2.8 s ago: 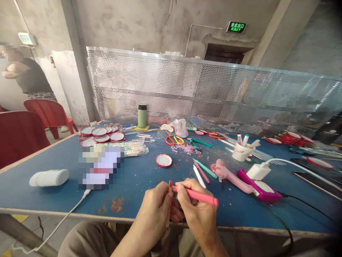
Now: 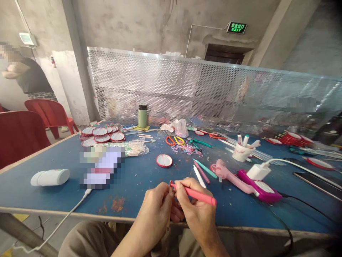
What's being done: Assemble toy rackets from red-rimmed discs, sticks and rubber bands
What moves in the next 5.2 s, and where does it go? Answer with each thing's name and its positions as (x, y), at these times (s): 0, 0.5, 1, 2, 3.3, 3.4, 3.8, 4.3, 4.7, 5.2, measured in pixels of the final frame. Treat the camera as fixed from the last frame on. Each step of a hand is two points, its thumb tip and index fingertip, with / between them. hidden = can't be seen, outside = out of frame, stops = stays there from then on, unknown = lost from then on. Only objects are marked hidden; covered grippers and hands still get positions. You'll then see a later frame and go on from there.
pink-red marker: (194, 194) (195, 195) (207, 197) (209, 180) (203, 190) stops
red-tipped wooden stick: (171, 200) (171, 200) (169, 195) (179, 179) (180, 182) stops
left hand: (176, 191)/(175, 202) (177, 190)/(174, 202) (178, 183)/(176, 192) (189, 178)/(186, 179) (189, 181)/(184, 190) (189, 181)/(184, 190) (188, 180)/(183, 191) (188, 181)/(185, 187) stops
right hand: (178, 184)/(175, 191) (178, 183)/(175, 190) (190, 181)/(185, 179) (201, 172)/(193, 168) (193, 180)/(187, 181) (193, 180)/(187, 181) (192, 180)/(186, 181) (194, 179)/(188, 181) stops

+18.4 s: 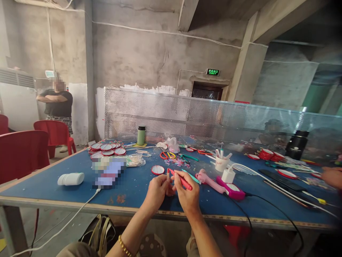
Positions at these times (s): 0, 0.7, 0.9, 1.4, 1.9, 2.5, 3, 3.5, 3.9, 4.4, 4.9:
left hand: (174, 177)/(172, 188) (172, 175)/(172, 181) (172, 175)/(172, 180) (174, 177)/(172, 184) (173, 178)/(172, 184) (173, 178)/(173, 182) (173, 177)/(172, 183) stops

